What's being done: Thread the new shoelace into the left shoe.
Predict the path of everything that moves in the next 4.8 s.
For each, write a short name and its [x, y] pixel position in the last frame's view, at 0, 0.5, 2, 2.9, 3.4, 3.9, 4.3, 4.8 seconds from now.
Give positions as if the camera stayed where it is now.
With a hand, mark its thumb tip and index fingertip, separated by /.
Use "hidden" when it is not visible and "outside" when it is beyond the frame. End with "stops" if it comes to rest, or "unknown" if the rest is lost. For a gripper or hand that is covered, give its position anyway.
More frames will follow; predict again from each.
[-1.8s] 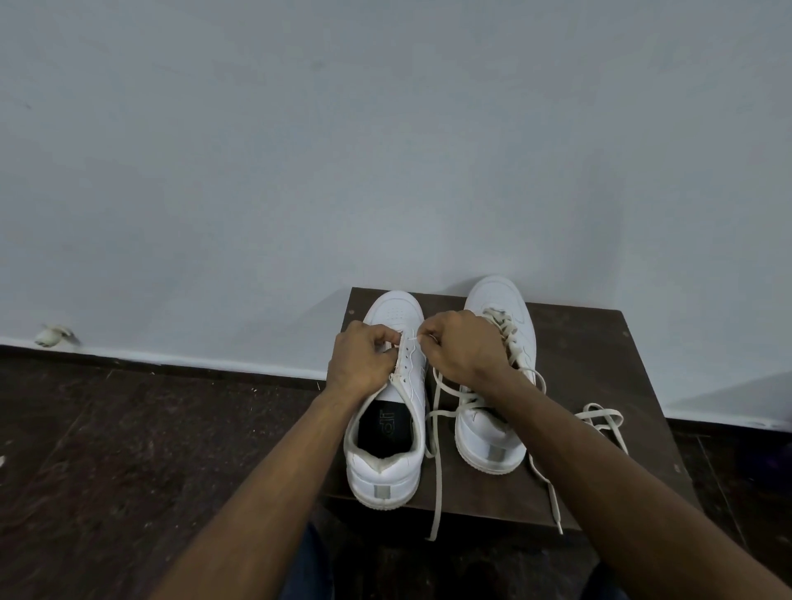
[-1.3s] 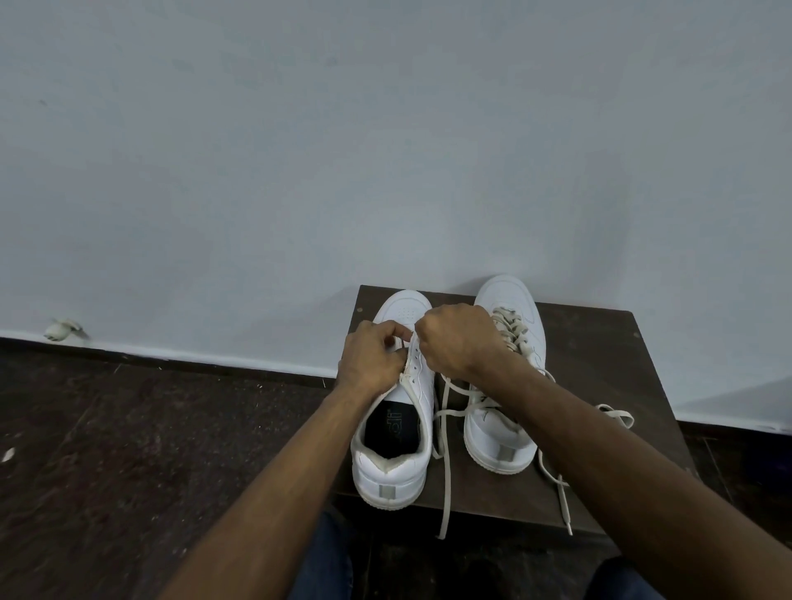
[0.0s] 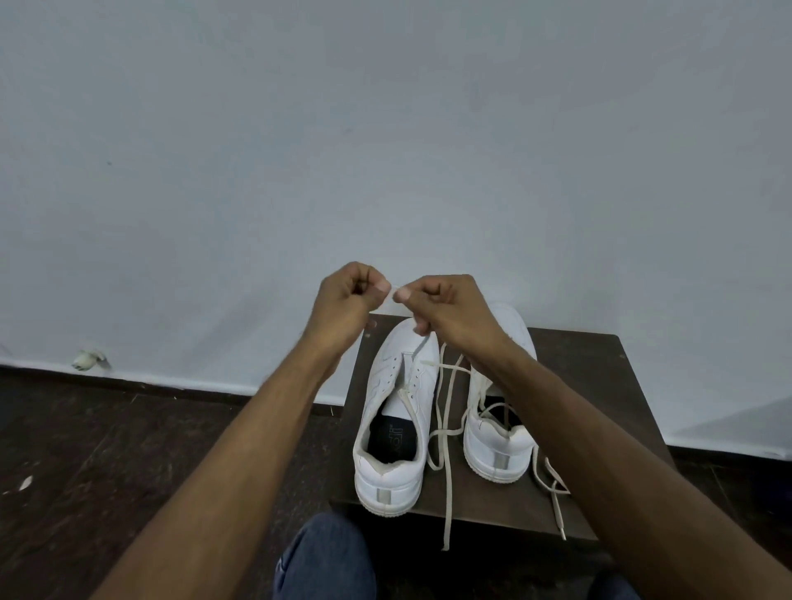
off-white shoelace: [442, 421] [440, 438] [423, 369] [384, 302] [390, 314] [448, 397] [383, 317] [346, 161]
left hand: [382, 286]/[385, 288] [387, 364]/[393, 374] [321, 262]/[332, 245] [181, 15]/outside [220, 44]/outside outside outside outside
right hand: [401, 289]/[397, 300] [409, 357]/[402, 364] [351, 470]/[386, 459] outside/[423, 519] [488, 383]/[486, 392] unknown

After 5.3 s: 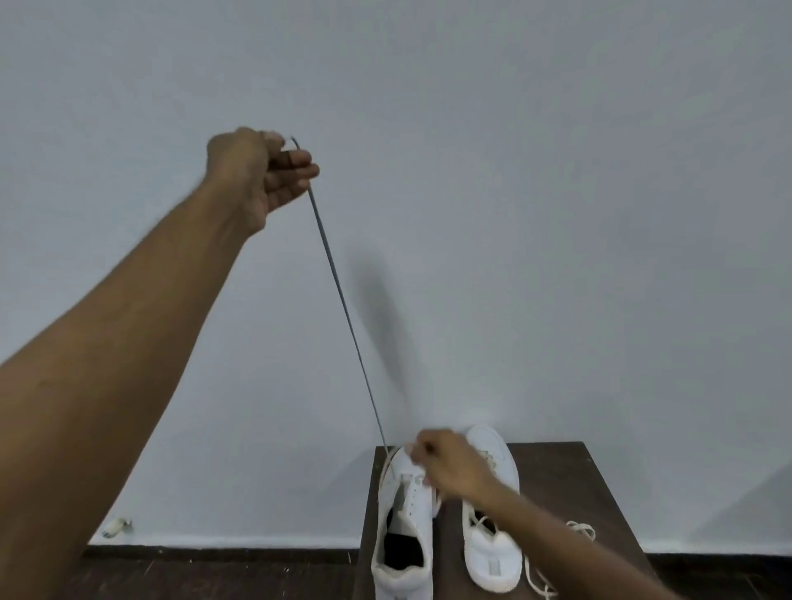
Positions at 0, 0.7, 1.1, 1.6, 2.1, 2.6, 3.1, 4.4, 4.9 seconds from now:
off-white shoelace: [359, 356] [396, 325] [401, 406] [423, 455] [404, 482] [400, 489] [398, 489] [416, 492] [401, 492]
left hand: [273, 151]/[287, 141] [364, 114]/[375, 125] [357, 221]/[370, 221] [391, 459]/[387, 449] [390, 495]/[399, 496] [391, 500]/[400, 491] [393, 510]/[398, 500] [397, 500]/[394, 504] [359, 464]/[369, 460]
right hand: [406, 431]/[419, 454] [395, 162]/[391, 181] [434, 254]/[430, 273] [420, 499]/[412, 505] [404, 491]/[398, 494] [408, 493]/[403, 499] [404, 491]/[398, 500] [406, 543]/[396, 505] outside

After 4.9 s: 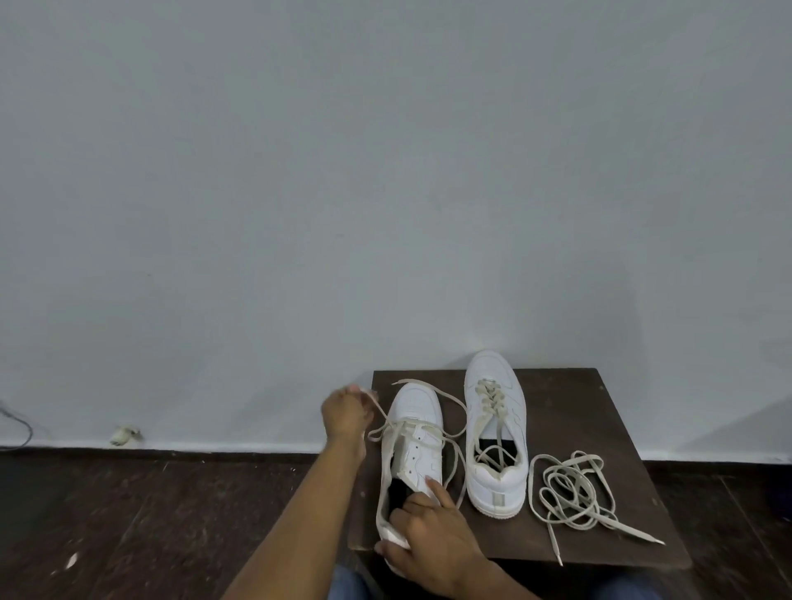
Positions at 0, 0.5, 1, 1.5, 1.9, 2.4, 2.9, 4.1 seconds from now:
off-white shoelace: [402, 426] [388, 433] [367, 445] [419, 424] [401, 416] [369, 359] [349, 345] [418, 430]
right hand: [379, 562]/[408, 553] [378, 538]/[400, 526] [377, 536]/[398, 522] [393, 524]/[403, 519] [375, 537]/[400, 528] [377, 536]/[398, 537] [402, 534]/[406, 554] [443, 440]/[440, 439]

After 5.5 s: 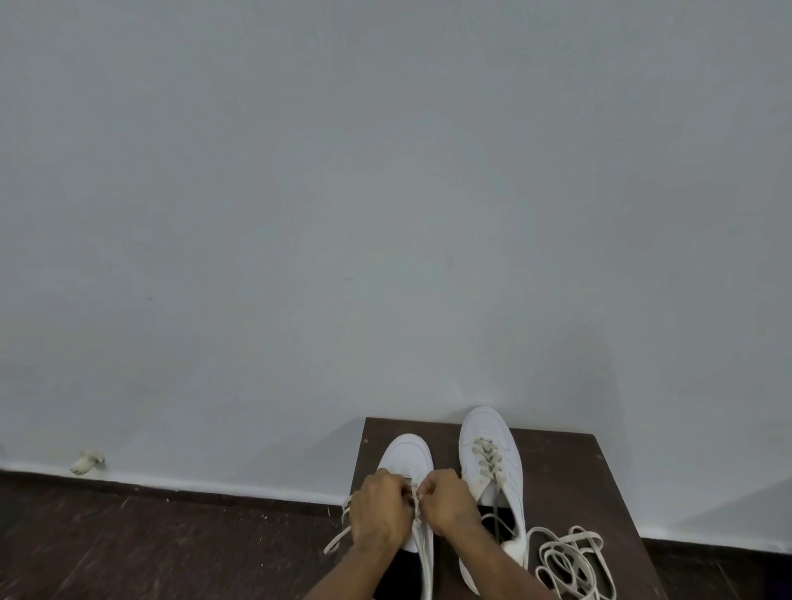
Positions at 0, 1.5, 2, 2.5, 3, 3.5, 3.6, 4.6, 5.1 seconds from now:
white sneaker: [405, 513] [399, 546] [400, 547] [400, 544] [398, 542] [398, 539] [397, 540] [397, 535] [396, 542]
off-white shoelace: [413, 490] [441, 476] [392, 491] [389, 493] [394, 489] [376, 491] [370, 479] [392, 487] [367, 463]
left hand: [400, 490]/[409, 489] [376, 501]/[383, 494] [378, 501]/[387, 507] [379, 502]/[390, 504] [366, 498]/[379, 500] [292, 311]/[280, 305] [263, 257]/[250, 248] [374, 488]/[378, 485] [324, 389]/[334, 387]
right hand: [430, 496]/[417, 499] [462, 243]/[460, 241] [404, 501]/[391, 475] [399, 495]/[390, 463] [392, 540]/[381, 516] outside/[396, 599] outside [405, 548]/[404, 505] [406, 547]/[402, 510]

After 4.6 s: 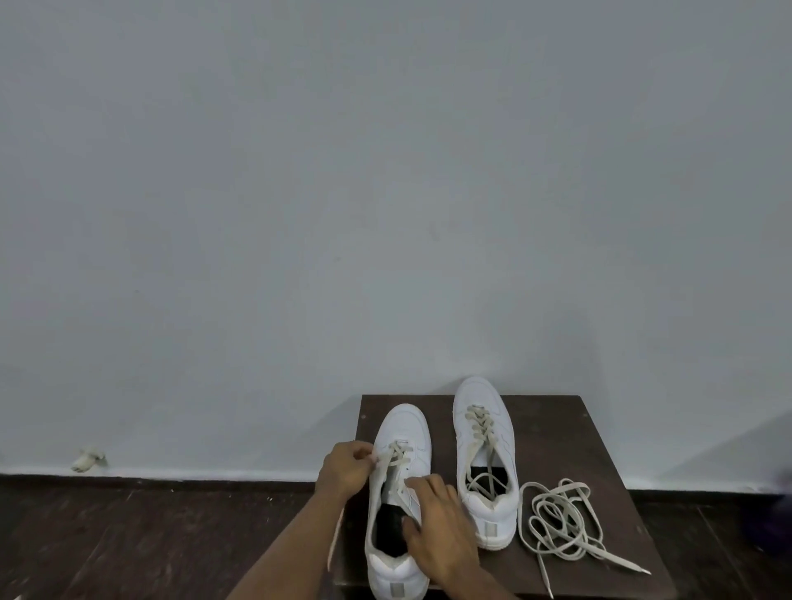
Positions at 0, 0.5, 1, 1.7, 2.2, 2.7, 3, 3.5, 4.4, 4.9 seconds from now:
off-white shoelace: [391, 455] [366, 433] [353, 387] [399, 454] [405, 458] stops
left hand: [374, 457]/[378, 455] [319, 366]/[329, 363] [252, 186]/[257, 142] [378, 435]/[394, 442] [409, 470]/[404, 478] [402, 459]/[408, 468] [402, 466]/[409, 468] [405, 466]/[410, 465] [399, 462]/[405, 462] [398, 468]/[409, 458]
right hand: [406, 508]/[403, 470] [407, 507]/[402, 474] [400, 502]/[404, 472] [428, 473]/[414, 464] [425, 473]/[422, 479] [425, 470]/[418, 476] [424, 470]/[418, 476] [427, 471]/[420, 479] [427, 468]/[417, 476] [422, 470]/[410, 472]

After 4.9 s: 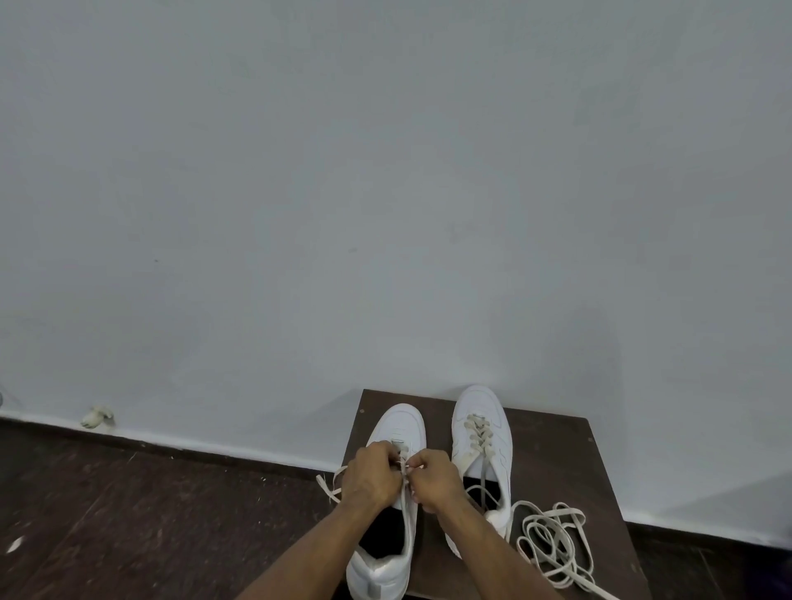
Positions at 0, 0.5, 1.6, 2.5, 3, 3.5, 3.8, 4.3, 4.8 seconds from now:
off-white shoelace: [403, 460] [401, 457] [447, 444] [387, 449] [390, 462] [351, 434] [338, 428] [382, 455] [382, 458]
left hand: [389, 468]/[401, 459] [383, 482]/[383, 463] [371, 466]/[377, 478] [362, 462]/[375, 475] [343, 440]/[358, 443] [249, 238]/[248, 227] [171, 190]/[159, 177] [360, 450]/[368, 449] [365, 471]/[370, 464]
right hand: [414, 474]/[401, 474] [439, 443]/[428, 445] [481, 291]/[454, 270] [382, 458]/[378, 463] [366, 548]/[389, 569] [362, 547]/[387, 575] [366, 528]/[373, 545] [390, 509]/[392, 473] [395, 508]/[394, 473]

